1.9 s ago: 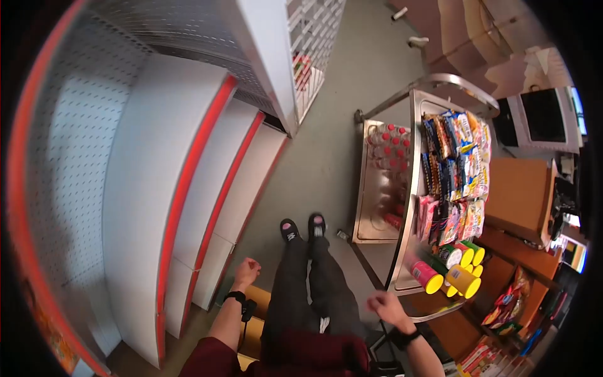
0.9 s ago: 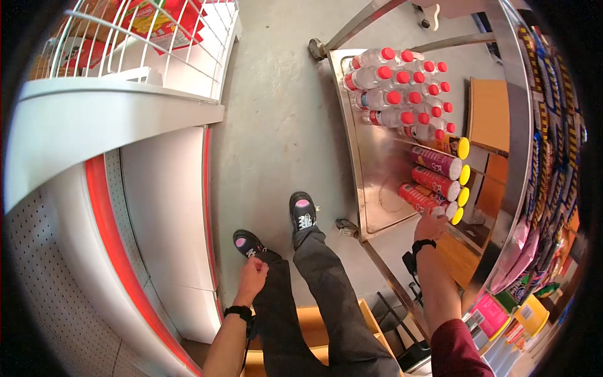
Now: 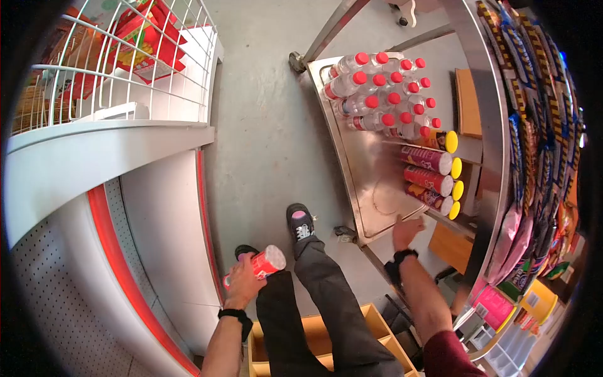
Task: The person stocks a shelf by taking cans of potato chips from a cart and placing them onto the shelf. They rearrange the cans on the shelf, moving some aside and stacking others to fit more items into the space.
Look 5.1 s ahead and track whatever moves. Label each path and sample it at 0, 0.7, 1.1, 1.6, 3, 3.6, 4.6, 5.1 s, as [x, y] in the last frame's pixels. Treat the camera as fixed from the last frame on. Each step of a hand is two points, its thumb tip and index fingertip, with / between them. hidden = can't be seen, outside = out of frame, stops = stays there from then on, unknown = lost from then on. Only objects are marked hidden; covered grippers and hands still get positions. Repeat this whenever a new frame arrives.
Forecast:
red potato chips can: [256, 267] [267, 272] [270, 287] outside hidden hidden hidden hidden
purple potato chips can: [430, 198] [422, 205] [388, 240] hidden hidden hidden hidden hidden
left hand: [264, 279]/[253, 254] [267, 290]/[253, 269] [270, 304]/[257, 283] outside unknown
right hand: [396, 216]/[418, 217] [423, 209]/[441, 211] [390, 230]/[403, 229] [342, 369]/[372, 344] unknown

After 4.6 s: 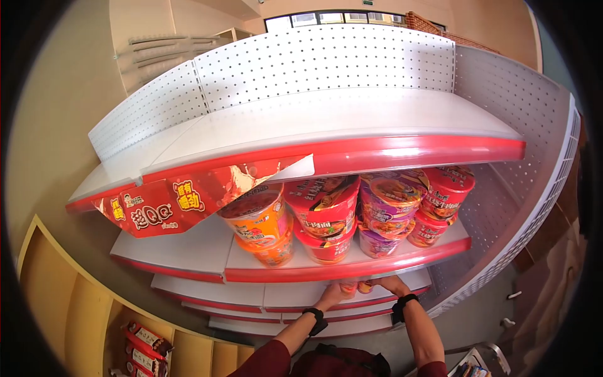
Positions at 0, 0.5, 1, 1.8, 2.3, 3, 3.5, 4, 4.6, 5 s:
red potato chips can: [348, 287] [347, 287] [364, 251] outside [457, 52] [468, 56] [467, 55] [466, 54] [462, 63] [462, 63]
purple potato chips can: [366, 287] [365, 287] [412, 246] [516, 70] [500, 70] [500, 71] [500, 71] [497, 72] [491, 72] [491, 72]

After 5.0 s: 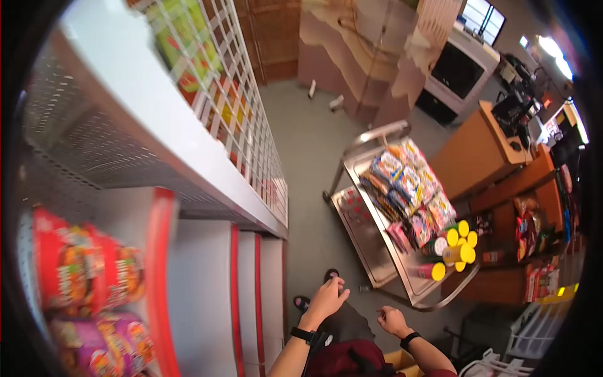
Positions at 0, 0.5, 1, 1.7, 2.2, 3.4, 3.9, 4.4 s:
red potato chips can: hidden [392, 238] [392, 238] [390, 241] [336, 266] [321, 283] [302, 331] hidden
purple potato chips can: hidden [389, 227] [389, 227] [389, 227] [389, 227] [348, 265] [336, 258] [235, 197]
left hand: [346, 291]/[339, 283] [322, 311]/[321, 310] [322, 305]/[321, 305] [326, 290]/[324, 288] [340, 276]/[338, 264] [325, 293]/[316, 285] unknown
right hand: [379, 318]/[379, 311] [378, 288]/[387, 280] [397, 249]/[408, 248] [391, 247]/[400, 244] [355, 263]/[361, 260] [350, 271]/[363, 265] unknown

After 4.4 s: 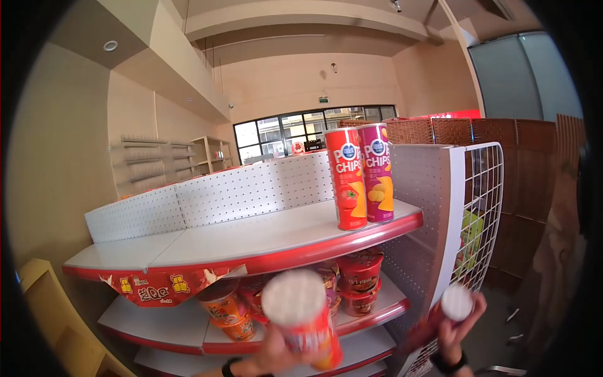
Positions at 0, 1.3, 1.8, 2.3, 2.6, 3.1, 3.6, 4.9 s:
red potato chips can: [303, 320] [308, 184] [309, 183] [321, 179] [326, 179] [328, 179] [325, 179] [303, 186]
purple potato chips can: [441, 319] [405, 165] [394, 167] [363, 169] [361, 167] hidden hidden hidden
left hand: [327, 350]/[322, 316] [321, 172]/[300, 173] [323, 170]/[293, 178] [317, 154]/[320, 175] [321, 154]/[330, 172] [317, 156]/[347, 168] [322, 164]/[326, 172] [315, 192]/[293, 175]
right hand: [441, 321]/[474, 295] [387, 130]/[411, 119] [389, 135]/[389, 139] [396, 159]/[381, 173] [394, 159]/[378, 173] [382, 173]/[375, 173] [371, 191]/[373, 176] [372, 195]/[370, 184]

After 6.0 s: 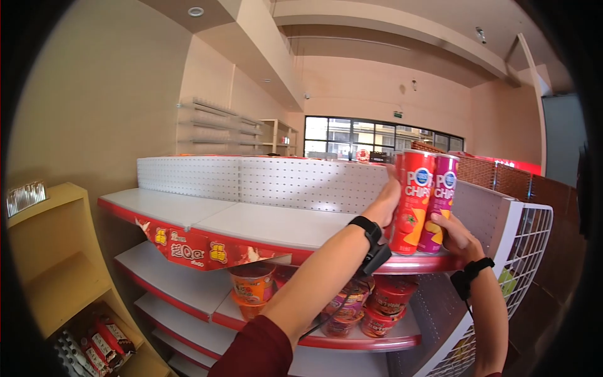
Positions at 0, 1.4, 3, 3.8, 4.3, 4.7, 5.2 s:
left hand: [390, 163]/[416, 184] [410, 250]/[382, 197] [385, 248]/[375, 202] [351, 265]/[344, 244] [351, 264]/[344, 244] [351, 265]/[344, 242] [322, 311]/[325, 295]
right hand: [432, 217]/[426, 203] [428, 223]/[423, 208] [430, 254]/[447, 218] [372, 329]/[412, 308] unknown

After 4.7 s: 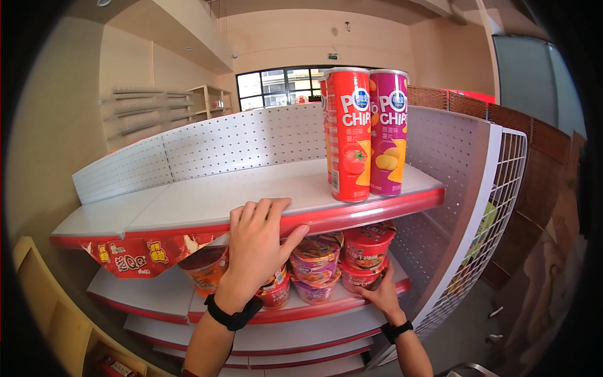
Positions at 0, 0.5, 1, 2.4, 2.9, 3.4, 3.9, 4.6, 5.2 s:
purple potato chips can: [388, 133] [388, 133] [390, 131] [359, 144] hidden hidden hidden hidden hidden
left hand: [303, 228]/[286, 202] [284, 294]/[278, 278] [370, 171]/[321, 135] outside outside outside outside outside outside
right hand: [356, 289]/[389, 259] [395, 326]/[403, 313] [393, 184]/[415, 147] unknown

